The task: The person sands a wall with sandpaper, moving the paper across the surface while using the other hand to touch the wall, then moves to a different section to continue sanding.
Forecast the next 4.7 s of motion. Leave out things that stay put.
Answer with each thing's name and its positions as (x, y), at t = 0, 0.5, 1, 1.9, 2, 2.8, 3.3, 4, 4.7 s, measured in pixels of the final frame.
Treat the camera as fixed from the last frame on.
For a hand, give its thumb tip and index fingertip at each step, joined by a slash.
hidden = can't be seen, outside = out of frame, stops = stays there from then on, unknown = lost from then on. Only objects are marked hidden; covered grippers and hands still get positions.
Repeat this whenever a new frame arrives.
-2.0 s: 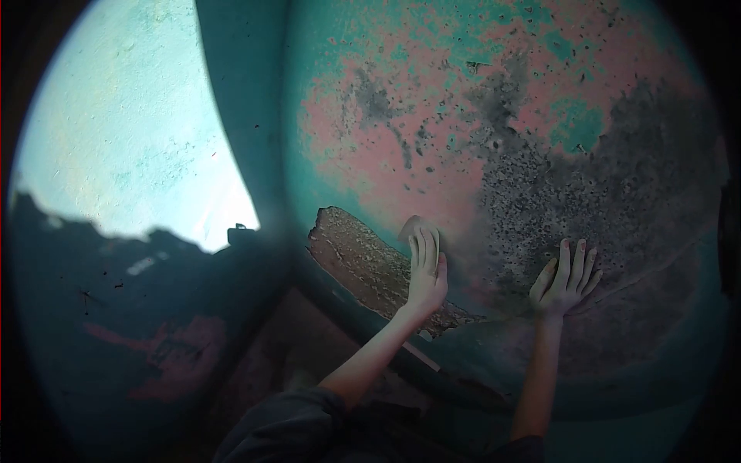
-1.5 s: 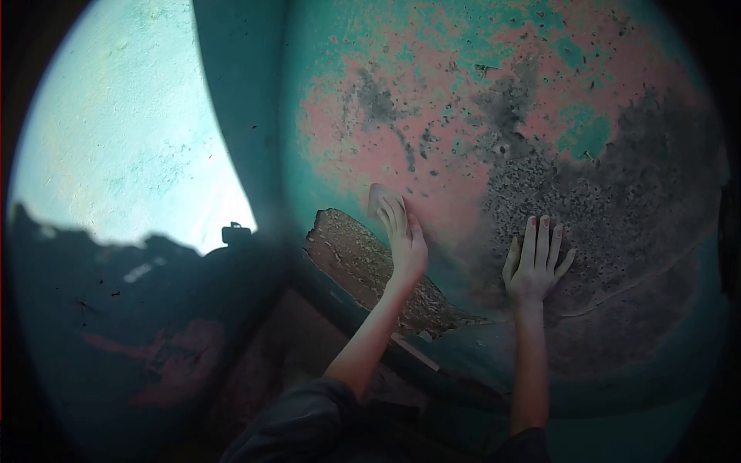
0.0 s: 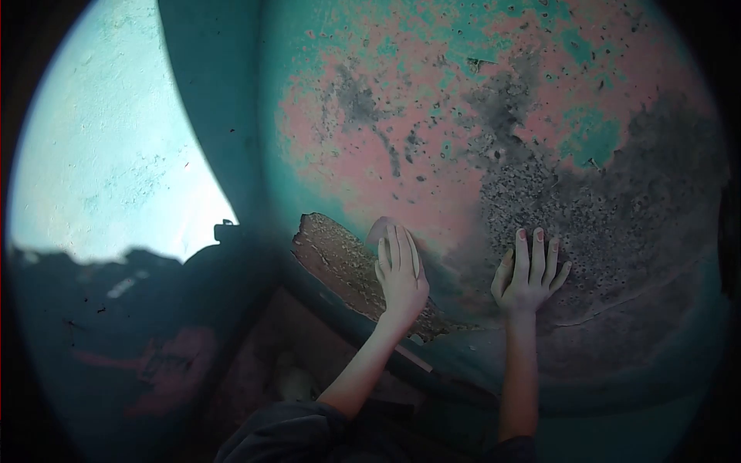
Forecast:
folded sheet of sandpaper: (388, 235) (398, 247) (377, 220) (410, 260) (398, 258) (433, 290) (437, 284) (443, 273) (412, 249)
left hand: (416, 258)/(401, 229) (423, 276)/(409, 240) (411, 249)/(392, 215) (429, 273)/(411, 246) (429, 276)/(413, 249) (459, 308)/(445, 282) unknown
right hand: (512, 255)/(520, 231) (512, 255)/(520, 233) (511, 254)/(518, 232) (511, 257)/(517, 236) (511, 256)/(517, 235) (512, 258)/(517, 236) (532, 286)/(537, 265) stops

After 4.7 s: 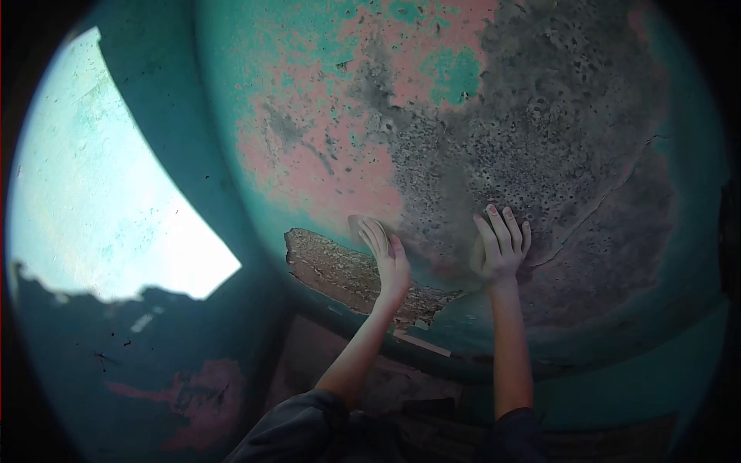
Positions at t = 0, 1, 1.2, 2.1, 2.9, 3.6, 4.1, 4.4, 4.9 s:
folded sheet of sandpaper: (367, 231) (428, 268) (426, 267) (413, 278) (400, 261) (422, 268) (392, 254) (449, 274) (433, 260)
left hand: (397, 238)/(371, 218) (451, 289)/(438, 260) (439, 292)/(436, 260) (397, 300)/(401, 267) (387, 230)/(395, 199) unknown
right hand: (484, 233)/(478, 214) (482, 233)/(477, 217) (469, 244)/(475, 225) (416, 290)/(436, 281) (368, 257)/(407, 257) (393, 248)/(425, 263) (372, 248)/(405, 256) (423, 254)/(451, 266) (404, 249)/(439, 259)

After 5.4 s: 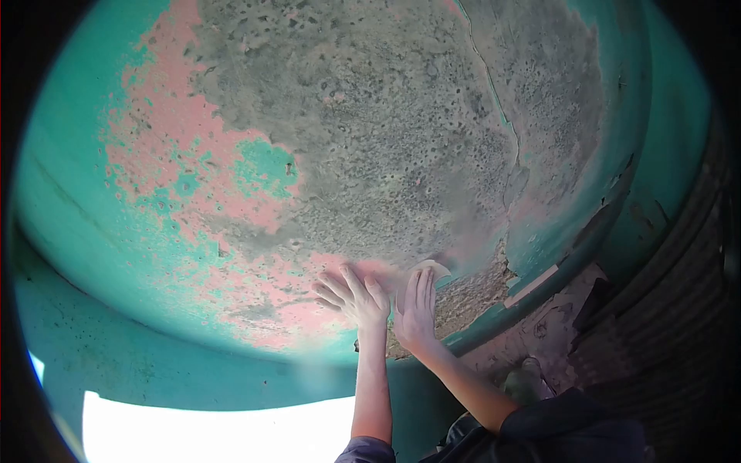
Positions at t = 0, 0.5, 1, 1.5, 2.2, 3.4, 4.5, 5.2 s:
folded sheet of sandpaper: (424, 279) (418, 282) (429, 277) (450, 265) (439, 266) (484, 247) (485, 247) (490, 228)
right hand: (403, 300)/(429, 269) (395, 306)/(415, 275) (404, 300)/(422, 271) (422, 292)/(440, 260) (426, 284)/(449, 256) (471, 274)/(468, 244) (469, 271)/(467, 238) (466, 253)/(472, 219)

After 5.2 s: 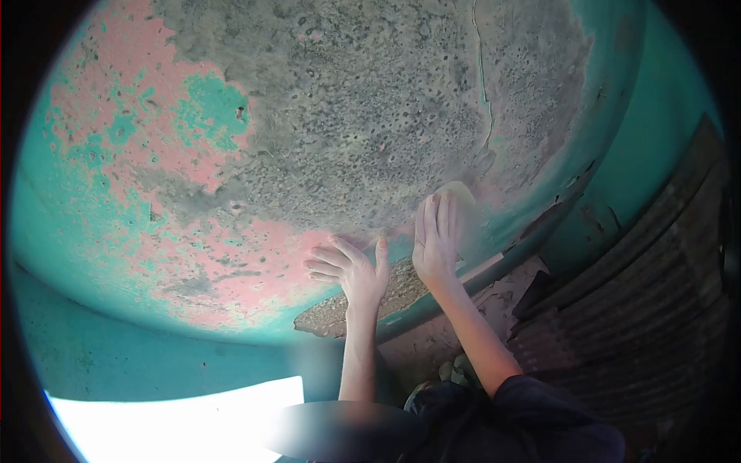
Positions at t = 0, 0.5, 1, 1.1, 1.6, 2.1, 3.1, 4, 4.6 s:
folded sheet of sandpaper: (448, 208) (451, 215) (451, 211) (446, 219) (451, 206) (456, 210) (498, 168) (522, 140) (505, 131)
left hand: (384, 244)/(325, 236) (393, 245)/(333, 233) (398, 233)/(346, 206) (399, 233)/(346, 206) (399, 234)/(348, 207) (398, 234)/(346, 207) (432, 226)/(366, 204) (486, 185)/(435, 157) (471, 213)/(441, 179)
right hand: (419, 232)/(430, 196) (425, 240)/(437, 208) (424, 236)/(441, 203) (420, 245)/(434, 212) (420, 236)/(438, 203) (433, 227)/(456, 202) (471, 192)/(492, 162) (500, 171)/(504, 138) (479, 173)/(486, 128)

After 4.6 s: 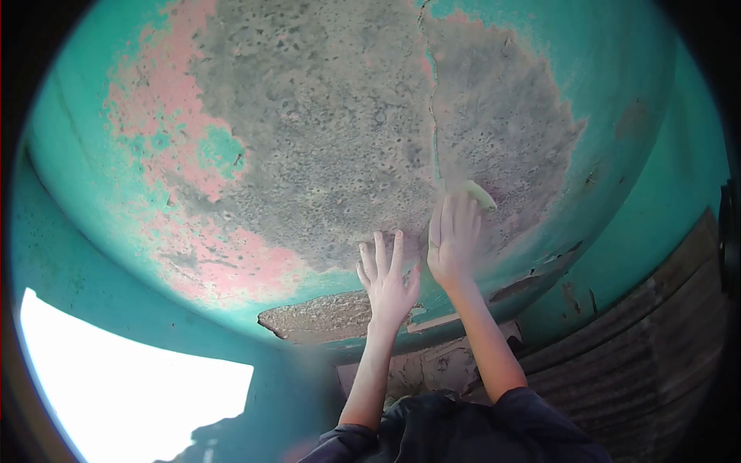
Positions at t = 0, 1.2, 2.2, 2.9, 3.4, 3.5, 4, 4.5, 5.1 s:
folded sheet of sandpaper: (465, 204) (349, 262) (310, 259) (297, 249) (308, 239) (326, 273) (291, 228) (255, 194) (249, 200)
left hand: (417, 268)/(396, 234) (302, 302)/(273, 276) (298, 305)/(272, 281) (292, 315)/(274, 282) (297, 313)/(272, 282) (297, 312)/(272, 281) (272, 290)/(244, 260) (274, 281)/(247, 252) (273, 282)/(249, 254)
right hand: (434, 236)/(446, 199) (334, 286)/(334, 255) (301, 285)/(291, 258) (285, 276)/(280, 245) (296, 269)/(290, 234) (313, 287)/(315, 258) (281, 256)/(275, 218) (248, 236)/(239, 188) (242, 240)/(235, 193)

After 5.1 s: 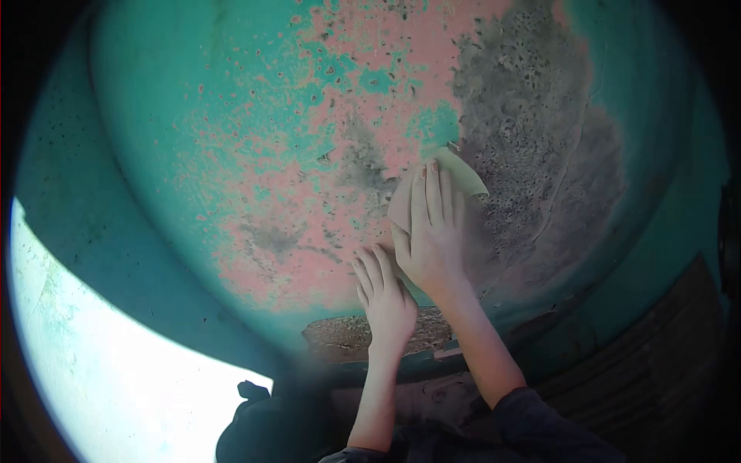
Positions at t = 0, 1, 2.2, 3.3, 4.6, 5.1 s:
folded sheet of sandpaper: (435, 189) (439, 200) (433, 225) (401, 196) (345, 162) (352, 183)
left hand: (395, 282)/(375, 249) (396, 285)/(376, 252) (424, 295)/(414, 244) (447, 195)/(412, 169) (402, 173)/(368, 142) (404, 193)/(375, 160)
right hand: (398, 229)/(424, 176) (396, 235)/(427, 181) (432, 253)/(414, 224) (475, 198)/(460, 180) (475, 201)/(461, 186) (476, 200)/(460, 187)

